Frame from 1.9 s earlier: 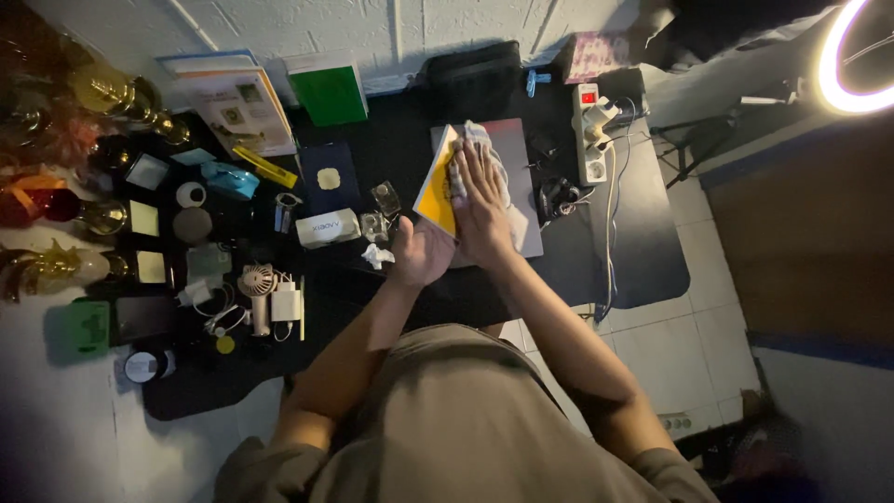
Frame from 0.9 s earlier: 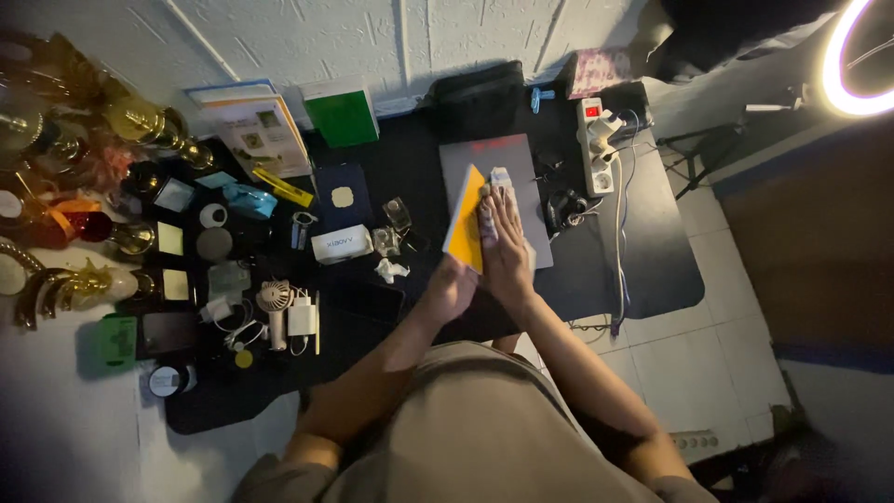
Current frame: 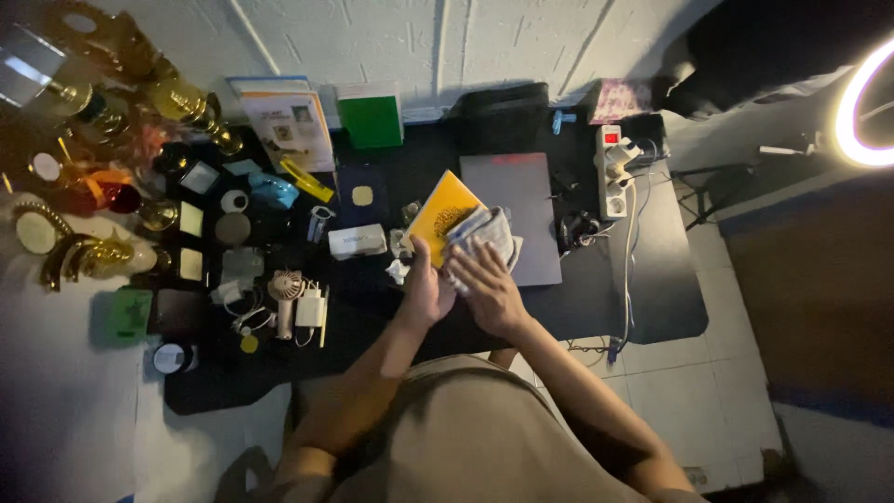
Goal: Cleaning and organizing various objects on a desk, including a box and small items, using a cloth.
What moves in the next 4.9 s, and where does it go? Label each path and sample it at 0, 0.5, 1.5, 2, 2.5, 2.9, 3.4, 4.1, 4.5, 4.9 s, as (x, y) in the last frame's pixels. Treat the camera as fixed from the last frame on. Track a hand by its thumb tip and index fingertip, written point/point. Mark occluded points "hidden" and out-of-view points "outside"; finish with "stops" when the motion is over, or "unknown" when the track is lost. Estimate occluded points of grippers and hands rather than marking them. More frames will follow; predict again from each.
yellow book: (451, 224) (444, 221) (428, 216) (427, 225) (425, 231) (433, 239) (423, 208) (425, 191) (417, 192) (431, 220)
grey-white cloth: (483, 240) (468, 229) (483, 204) (466, 222) (461, 226) (466, 218) (466, 259) (463, 257) (515, 194) (455, 218)
left hand: (411, 240)/(462, 232) (412, 243)/(445, 223) (414, 217)/(430, 201) (436, 226)/(436, 209) (434, 232)/(432, 212) (442, 235)/(441, 218) (413, 213)/(416, 199) (421, 215)/(440, 210) (412, 219)/(432, 213) (451, 246)/(457, 260)
right hand: (464, 284)/(452, 261) (447, 269)/(433, 243) (468, 245)/(474, 207) (476, 230)/(462, 197) (471, 231)/(459, 196) (482, 226)/(473, 185) (495, 220)/(481, 212) (483, 228)/(472, 231) (557, 185)/(539, 180) (442, 257)/(439, 225)

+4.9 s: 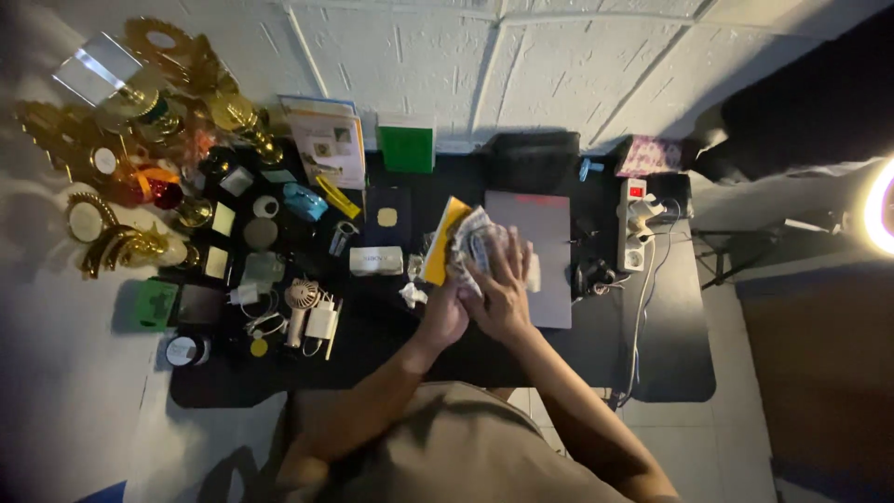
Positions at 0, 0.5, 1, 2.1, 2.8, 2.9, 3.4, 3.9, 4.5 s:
yellow book: (455, 246) (463, 251) (462, 220) (454, 229) (462, 256) (461, 249) (473, 252) (476, 262) (469, 236)
grey-white cloth: (482, 249) (484, 259) (480, 235) (472, 260) (494, 244) (491, 247) (499, 236) (509, 253) (494, 243)
left hand: (472, 273)/(475, 288) (441, 280)/(475, 247) (450, 260)/(478, 232) (435, 259)/(462, 237) (451, 284)/(473, 255) (453, 281)/(475, 252) (462, 282)/(486, 254) (458, 288)/(484, 261) (441, 255)/(479, 237)
right hand: (464, 285)/(466, 253) (476, 291)/(475, 264) (470, 265)/(467, 235) (470, 290)/(462, 259) (471, 275)/(471, 243) (473, 279)/(471, 249) (486, 266)/(488, 233) (487, 283)/(491, 250) (477, 276)/(467, 248)

